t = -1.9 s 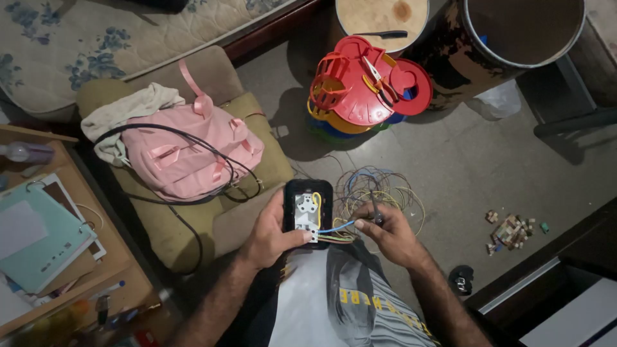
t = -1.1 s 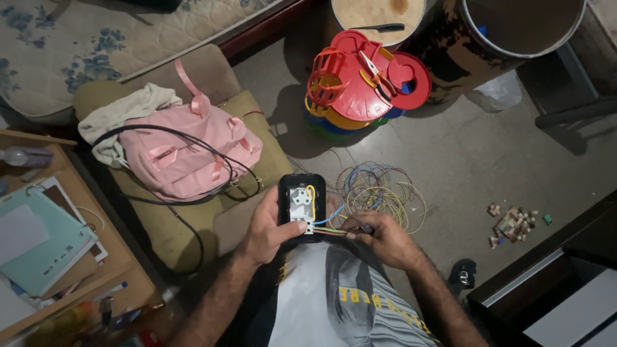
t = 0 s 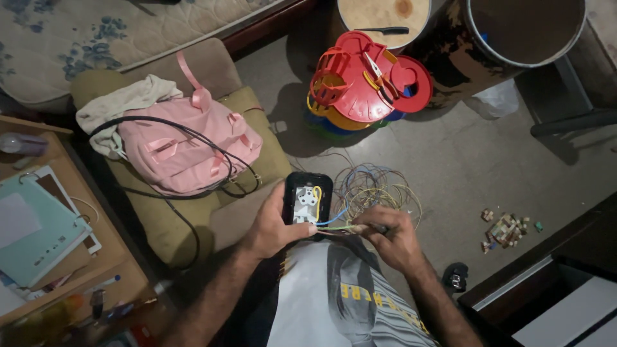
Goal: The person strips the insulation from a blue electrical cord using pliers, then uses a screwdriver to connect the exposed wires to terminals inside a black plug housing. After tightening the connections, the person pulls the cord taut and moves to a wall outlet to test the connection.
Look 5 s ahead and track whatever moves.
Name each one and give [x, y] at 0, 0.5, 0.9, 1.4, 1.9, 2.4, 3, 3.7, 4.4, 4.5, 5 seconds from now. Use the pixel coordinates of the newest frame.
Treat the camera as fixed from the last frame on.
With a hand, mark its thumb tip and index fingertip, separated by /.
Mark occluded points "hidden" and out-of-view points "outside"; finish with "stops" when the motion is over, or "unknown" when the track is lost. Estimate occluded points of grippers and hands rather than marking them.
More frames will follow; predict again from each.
black plug housing with white terminals: [308, 203] [319, 208] [324, 201] [325, 206] [318, 212] [323, 209] [347, 151] [361, 134] [374, 126] [375, 124] [387, 128]
small tester screwdriver: [371, 227] [351, 236] [321, 243] [366, 206] [350, 200] [340, 185] [361, 97] stops
orange-handled long-nose pliers: [380, 78] [380, 78] [380, 78] [380, 78] [380, 78] [380, 78] [380, 78] [372, 88] [389, 148] [389, 151] [397, 153]
yellow electrical wire: [343, 227] [342, 229] [342, 220] [341, 209] [332, 204] [326, 188] [362, 133] [378, 120] [389, 111] [389, 109] [399, 112]
left hand: [311, 230]/[304, 185] [321, 235]/[316, 190] [337, 226]/[331, 183] [326, 221]/[324, 190] [323, 199]/[327, 180] [324, 188]/[326, 190] [342, 137]/[343, 141] [365, 118]/[363, 123] [375, 111]/[372, 114] [374, 107]/[370, 111] [381, 114]/[382, 115]
right hand: [353, 227]/[353, 227] [339, 219]/[348, 217] [325, 221]/[328, 219] [353, 210]/[350, 205] [342, 205]/[342, 206] [338, 191]/[338, 185] [362, 101]/[362, 105] [380, 97]/[380, 92] [396, 165]/[380, 154] [397, 167]/[381, 158] [395, 174]/[393, 165]

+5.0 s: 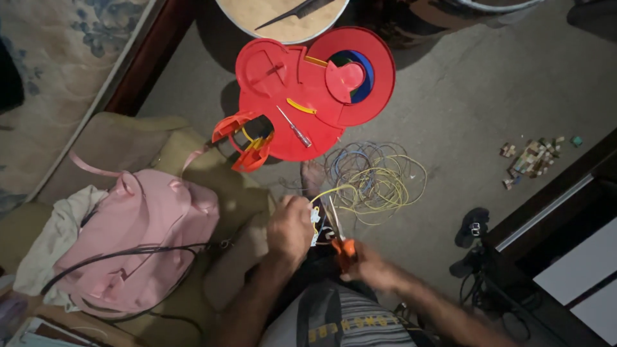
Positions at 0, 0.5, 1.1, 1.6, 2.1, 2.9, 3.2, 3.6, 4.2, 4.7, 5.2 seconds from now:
black plug housing with white terminals: [317, 227] [332, 240] [333, 240] [329, 252] [318, 324] outside outside outside outside outside outside
orange-handled long-nose pliers: [342, 242] [338, 229] [340, 229] [363, 226] [328, 279] outside outside outside outside outside outside
yellow electrical wire: [330, 192] [347, 216] [350, 218] [332, 245] [315, 304] outside outside outside outside outside outside
left hand: [306, 208]/[308, 206] [329, 226]/[327, 227] [333, 229]/[332, 225] [329, 234]/[329, 234] [312, 292]/[315, 294] outside outside outside outside outside outside
right hand: [342, 279]/[339, 262] [342, 260]/[335, 225] [331, 250]/[335, 234] [344, 247]/[352, 247] [320, 301]/[321, 285] outside outside outside outside outside outside

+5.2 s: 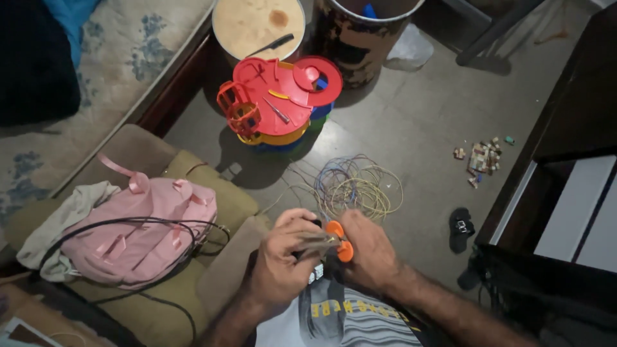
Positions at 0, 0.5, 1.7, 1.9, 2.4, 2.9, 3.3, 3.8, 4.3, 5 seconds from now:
black plug housing with white terminals: [315, 271] [326, 275] [315, 273] [314, 275] [307, 269] [313, 272] [320, 278] [320, 281] [330, 268] [331, 259]
orange-handled long-nose pliers: [332, 241] [338, 249] [328, 241] [325, 240] [322, 233] [329, 244] [340, 257] [343, 258] [336, 251] [338, 248]
yellow electrical wire: [336, 246] [332, 238] hidden hidden [316, 254] [326, 238] [330, 244] [335, 252] [330, 245] hidden
left hand: [327, 245]/[335, 243] [323, 243]/[328, 253] [327, 245]/[331, 253] [324, 244]/[323, 255] [316, 243]/[318, 234] [321, 247]/[329, 244] [331, 260]/[336, 262] [330, 266]/[329, 262] [325, 253]/[332, 257] [328, 240]/[338, 247]
right hand: [337, 252]/[338, 235] [342, 271]/[349, 257] [323, 225]/[321, 210] [317, 218]/[319, 211] [330, 249]/[334, 225] [341, 262]/[333, 253] [356, 281]/[347, 273] [372, 284]/[355, 271] [346, 263]/[342, 254] [349, 271]/[346, 254]

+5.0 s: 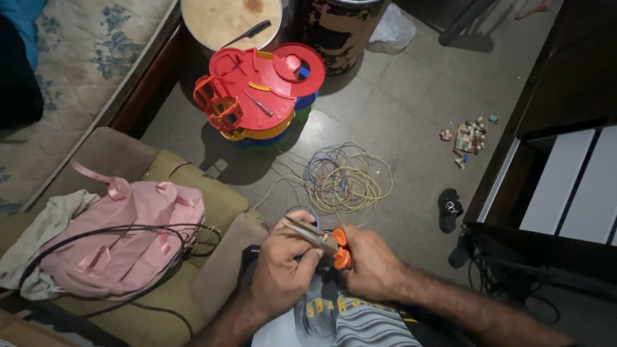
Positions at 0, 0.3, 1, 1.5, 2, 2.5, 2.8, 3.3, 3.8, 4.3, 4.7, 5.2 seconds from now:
black plug housing with white terminals: [325, 262] [327, 237] [325, 237] [326, 238] [325, 240] [293, 258] [297, 249] [316, 232] [312, 232] [319, 232] [317, 230] [304, 209]
orange-handled long-nose pliers: [332, 245] [336, 248] [339, 248] [340, 249] [341, 250] [347, 243] [356, 247] [338, 240] [334, 242] [341, 248] [339, 247] [333, 243]
yellow electrical wire: hidden hidden hidden hidden hidden [319, 240] [320, 234] [331, 241] [332, 245] [338, 248] [336, 242] [330, 233]
left hand: [320, 242]/[332, 249] [324, 252]/[333, 255] [325, 253]/[333, 258] [325, 256]/[330, 262] [325, 257]/[327, 264] [317, 244]/[320, 255] [321, 240]/[322, 241] [332, 242]/[329, 255] [329, 244]/[332, 252] [344, 248]/[337, 257] [340, 242]/[330, 255] [314, 241]/[316, 243]
right hand: [344, 268]/[340, 250] [354, 264]/[347, 253] [357, 268]/[349, 257] [360, 275]/[351, 259] [365, 278]/[353, 259] [372, 275]/[336, 252] [370, 271]/[339, 236] [346, 244]/[321, 213] [330, 238]/[324, 220] [346, 247]/[337, 233] [346, 253]/[338, 232] [329, 259]/[327, 235]

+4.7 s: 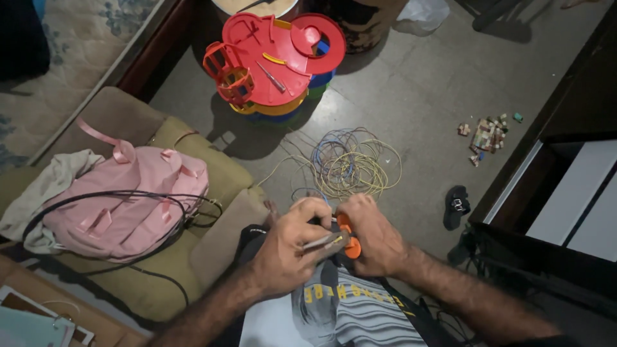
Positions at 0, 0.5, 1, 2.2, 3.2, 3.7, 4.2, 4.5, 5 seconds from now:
black plug housing with white terminals: [319, 223] [308, 199] [298, 235] [274, 230] [266, 228] [253, 207] [288, 226] [258, 208] [273, 225]
orange-handled long-nose pliers: [340, 239] [335, 236] [335, 267] [378, 235] [337, 241] [368, 258] [338, 241] [360, 265] [338, 234]
yellow electrical wire: [338, 238] [332, 226] [331, 261] [302, 261] [304, 241] [306, 232] [313, 237] [318, 240] hidden
left hand: [342, 239]/[330, 250] [315, 232]/[317, 235] [321, 273]/[338, 262] [316, 271]/[297, 283] [301, 258]/[313, 269] [300, 235]/[309, 235] [313, 255]/[321, 273] [304, 245]/[308, 257] [314, 247]/[310, 270]
right hand: [346, 246]/[341, 223] [328, 251]/[329, 226] [331, 274]/[324, 252] [364, 269]/[356, 220] [338, 235]/[325, 221] [392, 287]/[358, 249] [332, 234]/[329, 214] [372, 294]/[349, 276] [340, 237]/[333, 215]

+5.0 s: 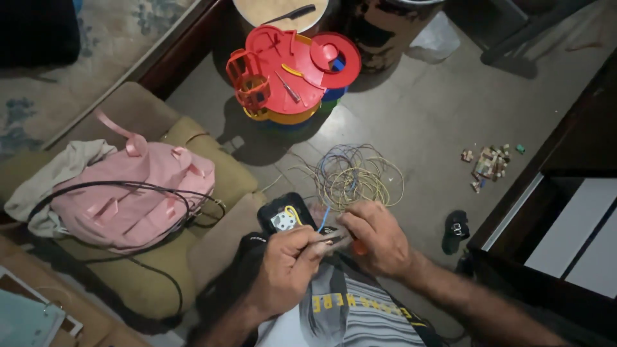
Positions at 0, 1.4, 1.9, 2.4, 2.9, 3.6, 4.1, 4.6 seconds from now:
black plug housing with white terminals: [286, 219] [273, 202] [285, 206] [275, 207] [241, 172] [261, 164] [261, 138] [247, 157]
small tester screwdriver: [288, 89] [288, 89] [288, 89] [288, 89] [288, 89] [288, 89] [283, 88] [270, 152]
orange-handled long-nose pliers: [345, 237] [365, 257] [352, 232] [347, 243] [313, 219] [297, 77] [305, 84] [305, 84]
left hand: [324, 243]/[318, 266] [315, 227]/[322, 235] [320, 234]/[316, 247] [307, 223]/[316, 237] [276, 193]/[276, 208] [277, 168]/[287, 180] [272, 144]/[282, 151] [266, 168]/[275, 182]
right hand: [346, 240]/[342, 218] [381, 288]/[342, 255] [353, 233]/[348, 222] [353, 251]/[335, 223] [305, 226]/[312, 227] [289, 86]/[303, 81] [294, 97]/[291, 98] [277, 186]/[269, 153]

